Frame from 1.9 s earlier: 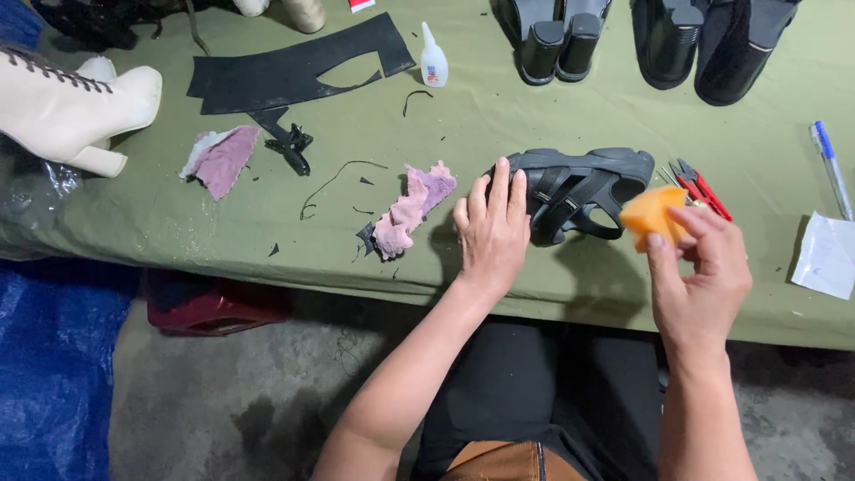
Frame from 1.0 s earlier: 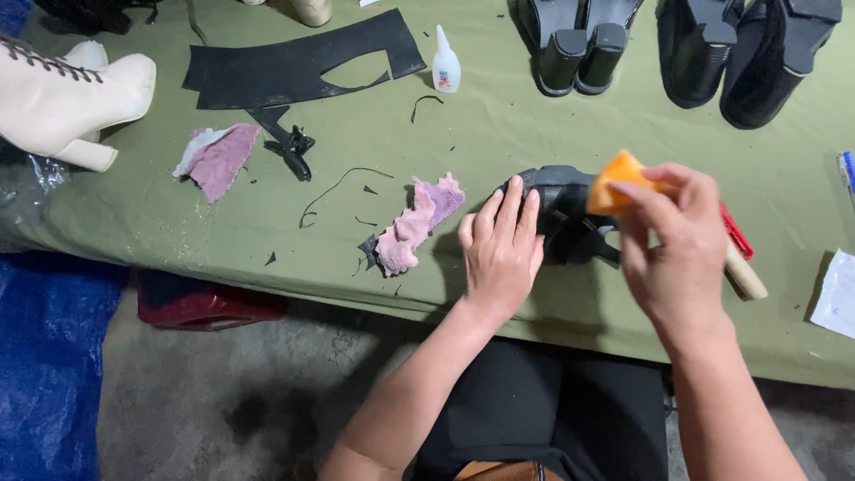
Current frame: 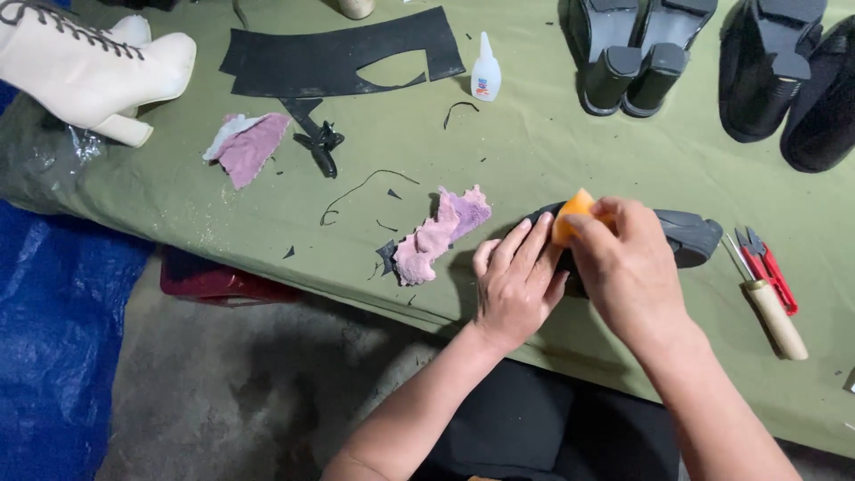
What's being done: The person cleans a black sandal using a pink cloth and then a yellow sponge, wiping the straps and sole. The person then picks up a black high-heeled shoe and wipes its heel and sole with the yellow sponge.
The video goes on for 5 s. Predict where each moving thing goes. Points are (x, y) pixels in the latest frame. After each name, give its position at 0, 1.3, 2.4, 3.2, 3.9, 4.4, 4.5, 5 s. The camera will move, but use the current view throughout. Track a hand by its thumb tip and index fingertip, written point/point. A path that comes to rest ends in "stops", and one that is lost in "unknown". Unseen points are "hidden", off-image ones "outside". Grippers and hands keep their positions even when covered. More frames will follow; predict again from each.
black strappy sandal: (594, 240) (585, 259) (587, 259) (596, 257) (597, 255) (621, 257) (625, 256) (613, 252)
yellow sponge: (574, 215) (590, 222) (565, 216) (646, 216) (648, 223) (741, 258) (754, 280) (602, 226)
left hand: (566, 266)/(559, 231) (557, 268)/(559, 239) (561, 271)/(554, 237) (563, 279)/(555, 227) (566, 279)/(557, 229) (570, 283)/(560, 228) (572, 286)/(564, 231) (577, 284)/(568, 238)
right hand: (579, 230)/(580, 210) (598, 235)/(594, 212) (573, 231)/(569, 210) (644, 228)/(641, 200) (638, 230)/(647, 208) (729, 263)/(737, 239) (740, 280)/(757, 257) (616, 239)/(620, 222)

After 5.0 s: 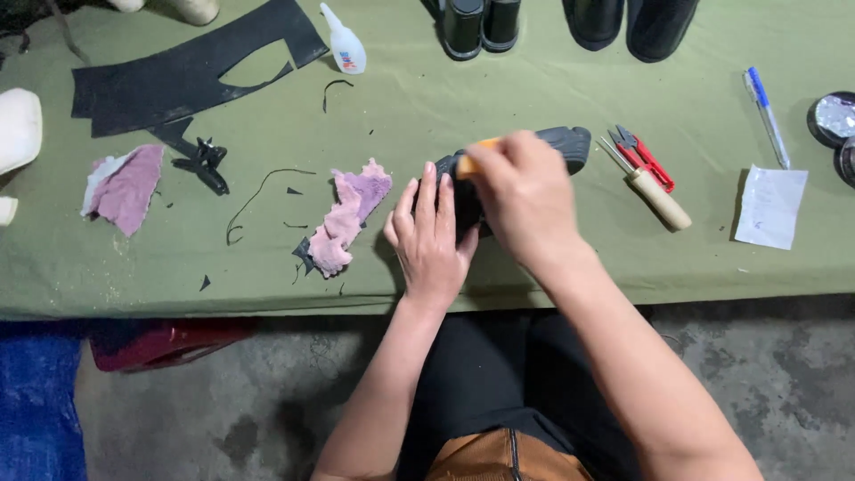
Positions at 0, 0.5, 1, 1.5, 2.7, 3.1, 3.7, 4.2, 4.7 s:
black strappy sandal: (488, 176) (504, 176) (508, 173) (514, 177) (305, 172) (335, 155) stops
yellow sponge: (476, 156) (580, 130) (616, 180) (606, 231) (582, 208) (588, 203) (594, 211) stops
black high-heeled loafer: (660, 27) (660, 27) (660, 27) (660, 27) (660, 27) (660, 27) (660, 27) outside outside
left hand: (477, 220)/(448, 177) (477, 219)/(447, 175) (479, 224)/(447, 168) (472, 223)/(488, 151) (265, 180)/(260, 120) (368, 140)/(399, 87) (598, 88)/(633, 71) (694, 41)/outside (699, 23)/outside
right hand: (493, 165)/(488, 147) (582, 147)/(584, 123) (610, 192)/(620, 172) (600, 243)/(610, 219) (583, 229)/(590, 206) (592, 227)/(593, 202) (598, 231)/(600, 208) (595, 234)/(602, 213) (593, 237)/(603, 213)

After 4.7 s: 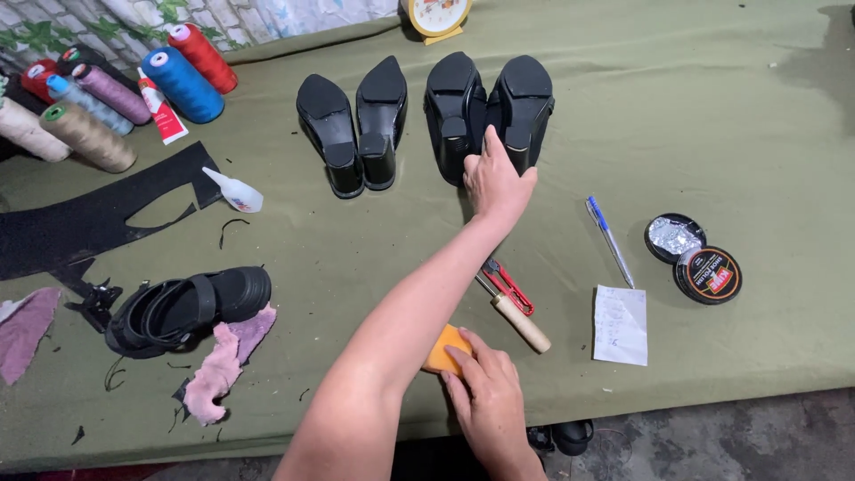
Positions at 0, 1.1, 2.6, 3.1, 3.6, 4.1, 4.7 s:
yellow sponge: (449, 350) (458, 357) (448, 351) (440, 349) (439, 350) (444, 348) (441, 294)
black high-heeled loafer: (454, 114) (454, 114) (456, 107) (450, 114) (445, 132) (405, 247) (404, 298)
black high-heeled loafer: (521, 114) (522, 114) (531, 135) stops
left hand: (532, 168)/(487, 129) (531, 161)/(492, 128) (473, 144)/(440, 139) (450, 145)/(426, 145) (425, 159)/(411, 156) (375, 302)/(354, 289) (384, 372)/(352, 347)
right hand: (447, 372)/(453, 348) (449, 371)/(450, 348) (446, 374)/(449, 349) (442, 375)/(447, 350) (441, 374)/(445, 350) (449, 369)/(452, 343) (444, 305)/(452, 289)

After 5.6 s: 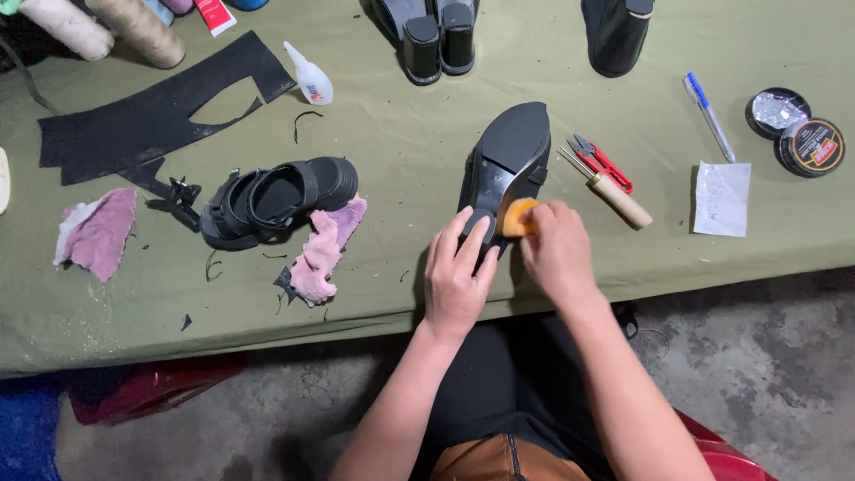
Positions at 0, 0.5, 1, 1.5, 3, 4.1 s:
yellow sponge: (520, 216) (472, 175) (568, 147) (555, 102) (544, 135) (515, 258)
left hand: (494, 244)/(483, 218) (494, 243)/(483, 222) (494, 244)/(483, 222) (524, 233)/(509, 172) (523, 218)/(515, 162) (488, 172)/(514, 157)
right hand: (530, 234)/(535, 218) (490, 181)/(483, 180) (571, 169)/(567, 160) (562, 116)/(562, 101) (548, 152)/(551, 137) (525, 266)/(520, 258)

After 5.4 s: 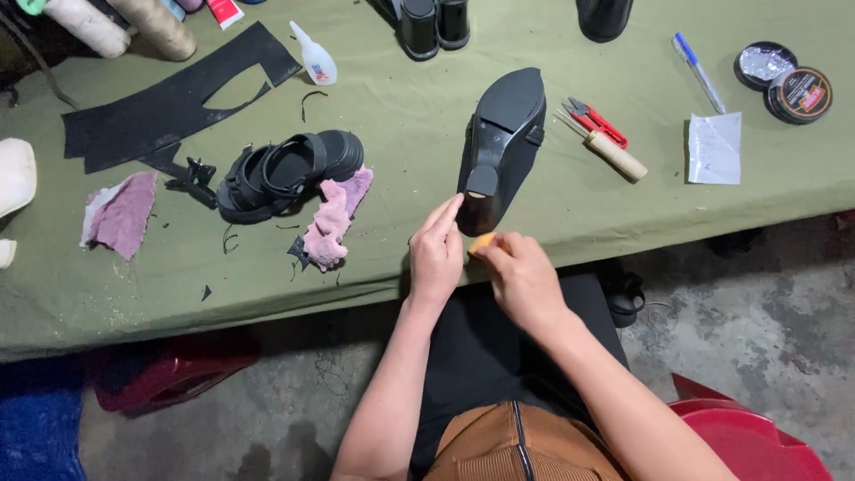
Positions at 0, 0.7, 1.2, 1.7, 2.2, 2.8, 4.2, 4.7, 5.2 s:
yellow sponge: (482, 243) (500, 233) (520, 164) (574, 153) (506, 173) (439, 192) (551, 171) (520, 188) (529, 156)
left hand: (451, 224)/(462, 193) (484, 224)/(463, 187) (494, 220)/(464, 183) (507, 223)/(473, 190) (507, 229)/(469, 194) (504, 229)/(464, 195) (504, 203)/(495, 185) stops
right hand: (490, 254)/(482, 246) (513, 234)/(511, 228) (527, 181)/(527, 173) (586, 162)/(574, 146) (459, 133)/(454, 133) (453, 173)/(452, 178) (562, 166)/(559, 154) (530, 192)/(532, 177) (534, 169)/(540, 154)

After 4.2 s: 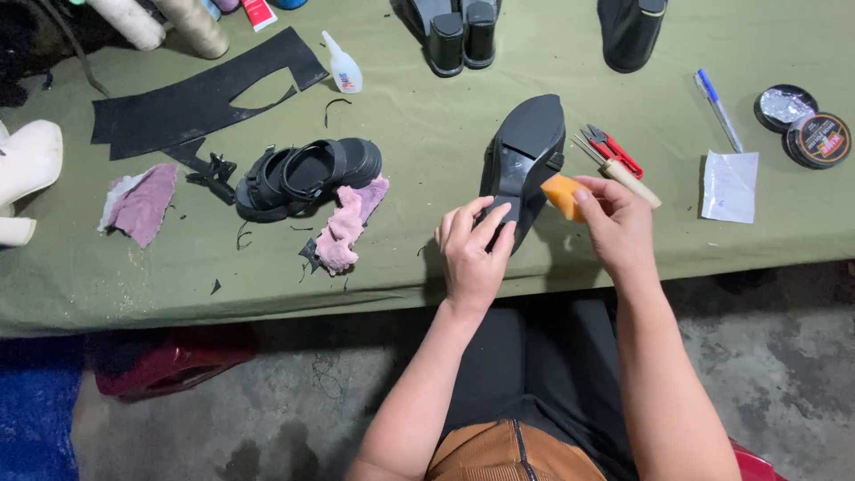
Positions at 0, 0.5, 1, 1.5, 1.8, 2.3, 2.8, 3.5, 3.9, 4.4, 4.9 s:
yellow sponge: (562, 195) (531, 209) (542, 178) (544, 237) (550, 247) (500, 243) (513, 263) (593, 161) (561, 152) (554, 167) (546, 254)
left hand: (514, 223)/(508, 205) (511, 222)/(509, 208) (510, 221)/(507, 208) (500, 229)/(506, 210) (495, 231)/(502, 202) (500, 209)/(507, 203) (495, 214)/(506, 208) (497, 225)/(505, 212) stops
right hand: (575, 191)/(572, 180) (541, 213)/(543, 200) (546, 192)/(553, 178) (552, 246)/(554, 232) (562, 258)/(562, 241) (507, 255)/(497, 244) (523, 277)/(521, 268) (592, 179)/(597, 166) (563, 165)/(568, 159) (556, 190)/(554, 182) (556, 262)/(549, 256)

